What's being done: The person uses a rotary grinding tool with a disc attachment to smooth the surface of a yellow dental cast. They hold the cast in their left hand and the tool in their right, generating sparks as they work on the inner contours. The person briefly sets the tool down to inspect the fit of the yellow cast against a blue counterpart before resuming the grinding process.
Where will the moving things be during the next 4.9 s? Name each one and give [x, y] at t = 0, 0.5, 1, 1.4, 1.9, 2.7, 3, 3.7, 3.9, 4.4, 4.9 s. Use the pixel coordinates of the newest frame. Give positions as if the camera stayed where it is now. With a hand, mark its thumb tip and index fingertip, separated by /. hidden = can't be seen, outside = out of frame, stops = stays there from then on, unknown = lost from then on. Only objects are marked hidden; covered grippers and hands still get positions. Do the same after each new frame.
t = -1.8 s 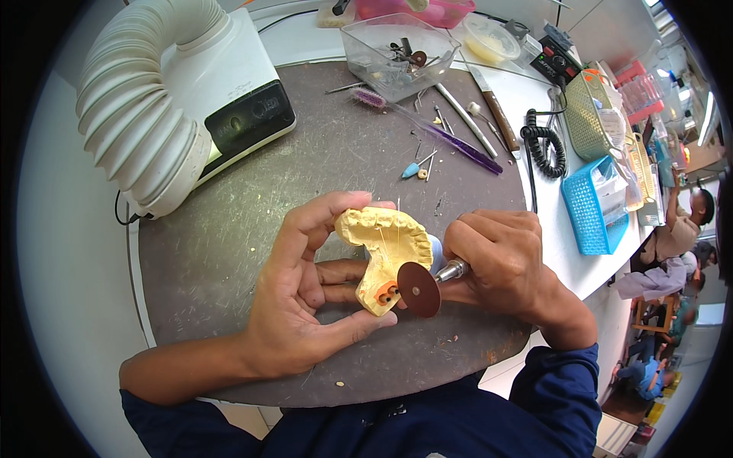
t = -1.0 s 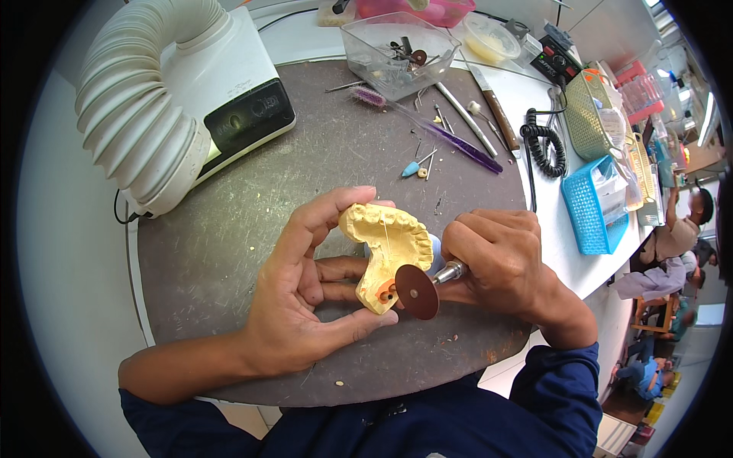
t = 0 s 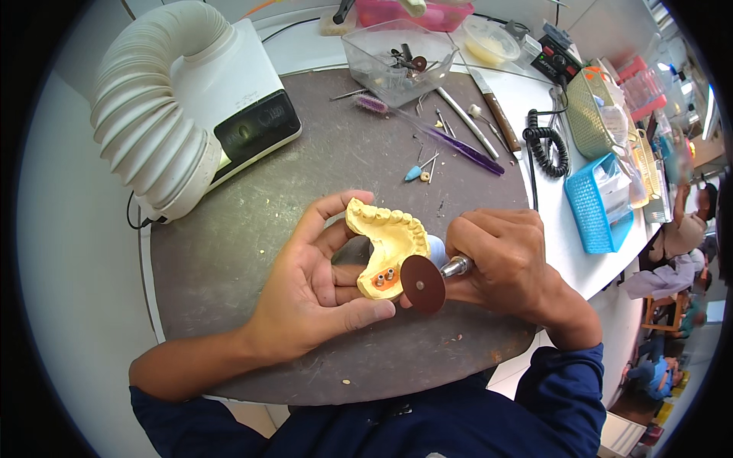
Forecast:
yellow dental cast: [389, 245] [389, 244] [352, 189] [346, 179] [346, 179] [365, 234] [362, 248] [369, 210] [391, 175] [386, 185] [380, 186]
rotary grinding handpiece with disc: [463, 264] [496, 210] [516, 147] [497, 157] [513, 170] stops
blue dental cast: [435, 250] [435, 250] [435, 250] [435, 250] [435, 250] [428, 215] [405, 238] [409, 205] [431, 178] [426, 187] [423, 188]
left hand: [394, 317]/[364, 194] [382, 305]/[358, 191] [332, 215]/[320, 152] [310, 197]/[331, 176] [318, 202]/[331, 176] [365, 272]/[359, 214] [366, 278]/[370, 216] [382, 249]/[353, 173] [399, 194]/[371, 149] [402, 212]/[363, 153] [397, 223]/[355, 150]
right hand: [418, 290]/[471, 258] [451, 221]/[493, 204] [511, 153]/[513, 115] [491, 164]/[494, 131] [473, 187]/[479, 142] [429, 276]/[433, 164] [412, 293]/[403, 190] [409, 266]/[410, 157] [431, 231]/[434, 138] [426, 241]/[426, 150] [423, 251]/[428, 152]

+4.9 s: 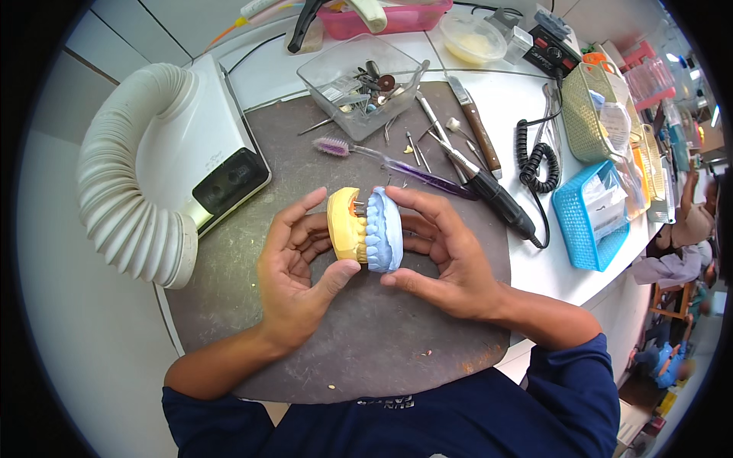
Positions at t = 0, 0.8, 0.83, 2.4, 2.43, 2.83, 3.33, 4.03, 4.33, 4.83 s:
yellow dental cast: [346, 227] [348, 253] [349, 255] [359, 232] [358, 232] [358, 236] [356, 238] [354, 241] stops
blue dental cast: [384, 230] [386, 244] [386, 246] [391, 231] [391, 232] [390, 237] [387, 236] [387, 240] [384, 235] [382, 226]
left hand: [361, 263]/[322, 190] [371, 300]/[319, 219] [373, 302]/[319, 221] [365, 275]/[342, 192] [365, 275]/[342, 192] [365, 270]/[343, 195] [356, 253]/[343, 198] [357, 255]/[344, 202] [361, 267]/[340, 197] [369, 287]/[331, 197]
right hand: [388, 285]/[392, 188] [398, 298]/[383, 206] [399, 299]/[384, 207] [395, 283]/[395, 186] [395, 283]/[396, 187] [392, 286]/[391, 190] [391, 280]/[393, 185] [391, 294]/[390, 194] [394, 285]/[388, 194] [403, 275]/[397, 206]

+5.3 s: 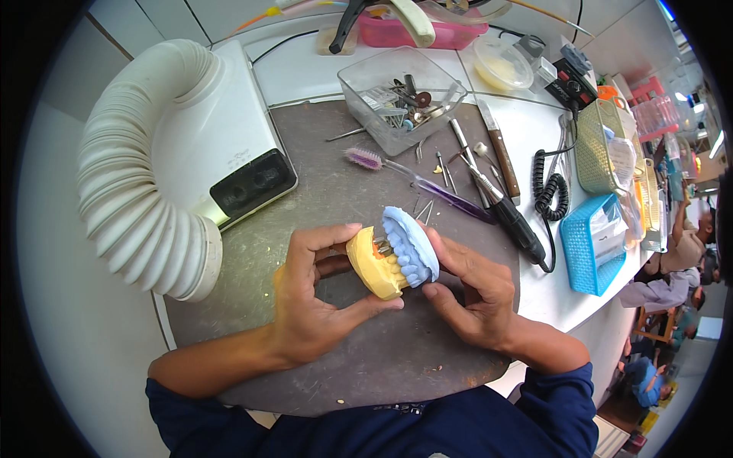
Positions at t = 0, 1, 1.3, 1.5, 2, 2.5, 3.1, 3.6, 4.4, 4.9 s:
yellow dental cast: [374, 266] [392, 279] [397, 289] [398, 289] [409, 284] [416, 310] [413, 311] [385, 273] [336, 296] [336, 298]
blue dental cast: [410, 245] [415, 245] [411, 250] [410, 252] [411, 245] [419, 275] [414, 279] [415, 253] [427, 244] [427, 244]
left hand: [398, 307]/[351, 225] [398, 312]/[357, 252] [395, 308]/[365, 258] [397, 310]/[370, 260] [396, 309]/[362, 244] [403, 328]/[395, 264] [397, 330]/[390, 269] [371, 293]/[334, 224] [326, 329]/[320, 322] [329, 334]/[329, 318]
right hand: [422, 293]/[425, 235] [399, 297]/[433, 227] [401, 294]/[428, 225] [399, 294]/[424, 226] [419, 286]/[420, 219] [425, 299]/[426, 254] [422, 301]/[421, 259] [397, 318]/[408, 235] [571, 261]/[583, 254] [604, 260]/[624, 224]

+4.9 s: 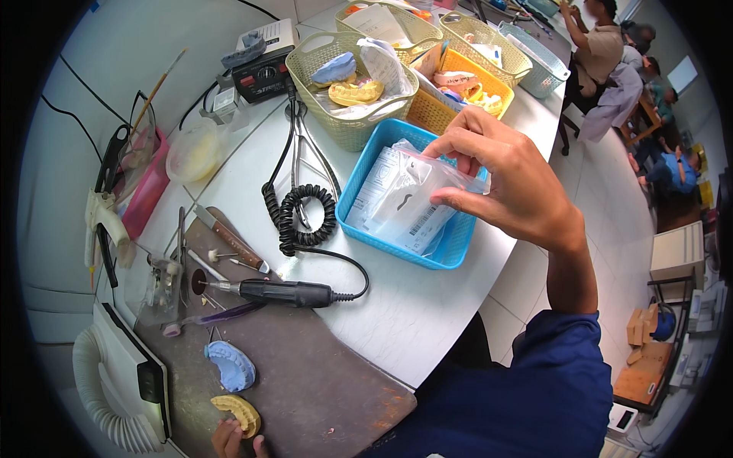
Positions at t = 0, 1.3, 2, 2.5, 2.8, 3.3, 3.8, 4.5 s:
yellow dental cast: [239, 413] [239, 414] [245, 413] [249, 405] [239, 399] [220, 411] [231, 416] [228, 405]
blue dental cast: [231, 365] [231, 365] [231, 365] [231, 365] [231, 365] [231, 365] [231, 365] [199, 363]
clear plastic bag with labeled packets: [407, 197] [441, 156] [418, 223] [381, 241] stops
left hand: [257, 435]/[237, 429] [255, 436]/[236, 432] [261, 435]/[237, 428] [276, 427]/[238, 416] [263, 422]/[238, 414] [248, 430]/[220, 417] [256, 439]/[223, 419] [256, 426]/[226, 421]
right hand: [442, 208]/[434, 139] [454, 148]/[433, 60] [404, 192]/[403, 178] unknown

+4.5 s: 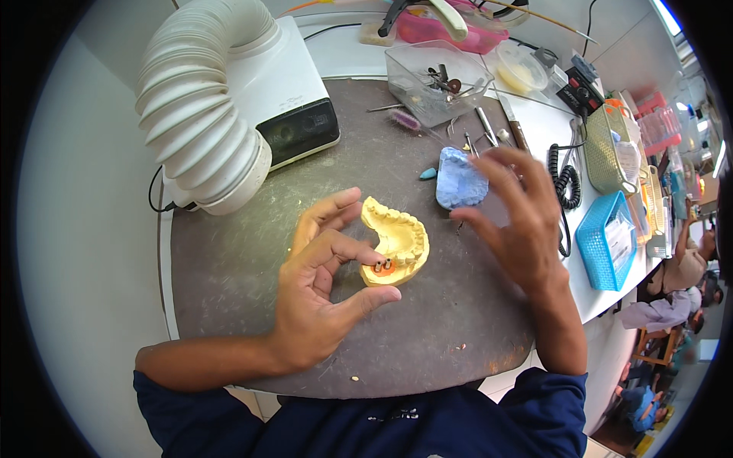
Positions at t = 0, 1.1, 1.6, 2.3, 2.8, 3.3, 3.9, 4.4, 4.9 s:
yellow dental cast: [397, 243] [414, 261] stops
left hand: [392, 291]/[374, 256] [408, 326]/[380, 201] stops
right hand: [469, 201]/[481, 168] [428, 303]/[481, 280] [434, 304]/[477, 284] [434, 303]/[477, 283] unknown

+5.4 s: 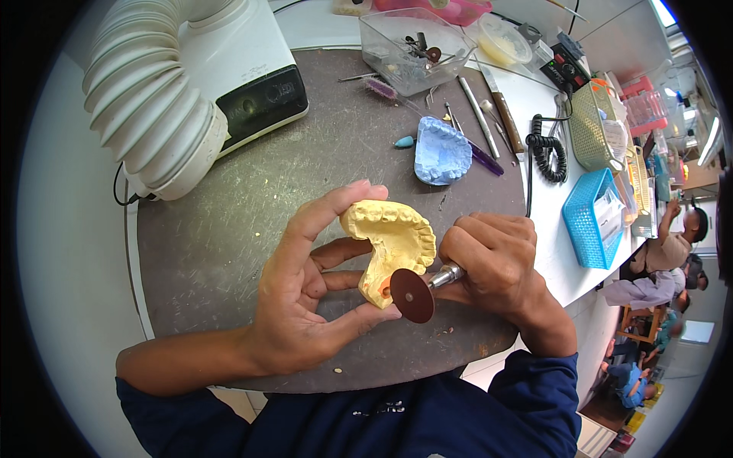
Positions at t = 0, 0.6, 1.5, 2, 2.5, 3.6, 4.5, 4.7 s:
yellow dental cast: [393, 245] [392, 244] [392, 243] [392, 242] [392, 242] [388, 233] [381, 232] [381, 230]
rotary grinding handpiece with disc: [456, 271] [457, 270] [458, 267] [458, 269] [458, 267] [465, 262] [462, 242] [462, 241]
left hand: [394, 321]/[358, 179] [394, 315]/[359, 179] [394, 317]/[356, 179] [397, 316]/[359, 178] [396, 316]/[358, 177] [394, 303]/[359, 179] [390, 275]/[368, 191] [386, 275]/[367, 187]

